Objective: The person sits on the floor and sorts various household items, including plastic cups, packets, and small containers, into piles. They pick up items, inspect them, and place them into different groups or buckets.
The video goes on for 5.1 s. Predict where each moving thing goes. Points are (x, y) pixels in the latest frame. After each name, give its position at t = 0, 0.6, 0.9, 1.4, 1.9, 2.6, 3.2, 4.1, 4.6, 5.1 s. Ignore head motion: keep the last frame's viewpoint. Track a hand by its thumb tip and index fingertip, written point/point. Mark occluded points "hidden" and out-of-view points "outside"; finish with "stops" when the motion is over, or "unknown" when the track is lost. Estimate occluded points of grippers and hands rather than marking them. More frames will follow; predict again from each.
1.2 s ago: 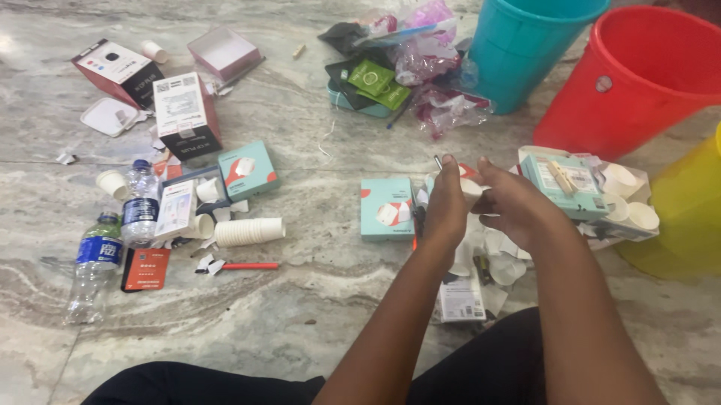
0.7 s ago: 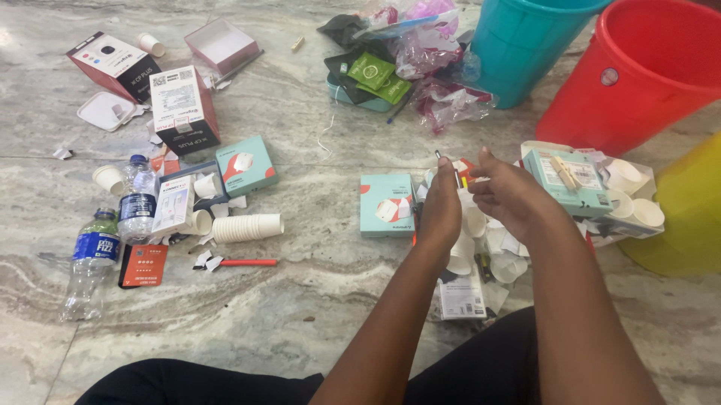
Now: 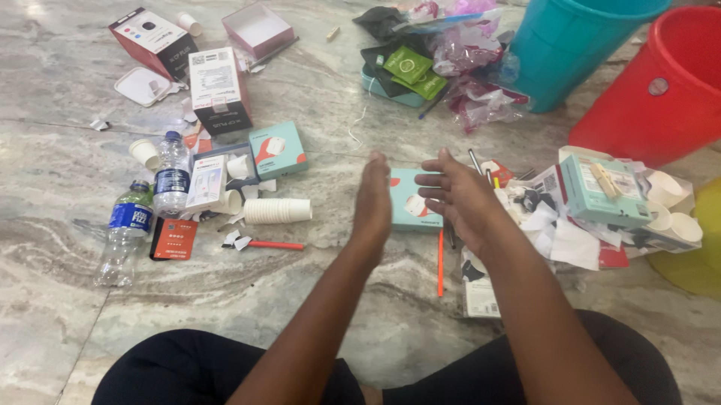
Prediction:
short stack of white paper cups: (300, 209) (300, 209) (300, 209) (300, 209) (307, 218) (311, 222) (313, 221) (308, 193) (318, 197) (388, 176)
long stack of white paper cups: (269, 210) (269, 210) (269, 210) (270, 211) (284, 216) (292, 220) (292, 219) (274, 224) stops
left hand: (378, 162)/(378, 155) (256, 165)/(270, 160) (237, 160)/(248, 156) (269, 216)/(269, 192) (286, 228)/(287, 203) (297, 239)/(292, 211) (296, 232)/(286, 208) (288, 178)/(294, 177) (289, 186)/(305, 179) (356, 159)/(378, 149)
right hand: (445, 153)/(421, 168) (357, 171)/(344, 177) (338, 177)/(324, 182) (302, 214)/(307, 192) (303, 238)/(296, 201) (305, 238)/(300, 209) (306, 236)/(303, 208) (295, 198)/(306, 181) (321, 191)/(317, 179) (410, 164)/(392, 162)

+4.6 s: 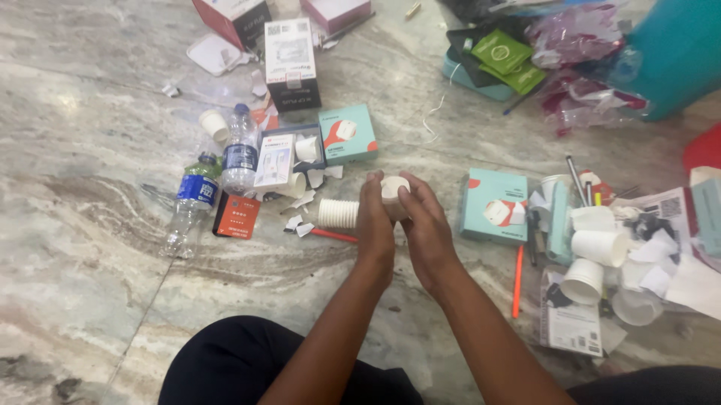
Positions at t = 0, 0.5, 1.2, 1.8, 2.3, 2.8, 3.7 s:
short stack of white paper cups: (394, 194) (488, 181) (628, 169) (636, 203) (604, 187) (585, 189) hidden
left hand: (370, 181)/(382, 172) (460, 159)/(477, 148) (617, 130)/(616, 133) (615, 163)/(613, 178) (594, 165)/(583, 170) (573, 167)/(577, 185) (433, 160)/(437, 150)
right hand: (406, 190)/(397, 174) (521, 169)/(494, 165) (665, 148)/(626, 145) (665, 180)/(639, 181) (618, 172)/(612, 171) (600, 165)/(582, 172) (548, 162)/(523, 162)

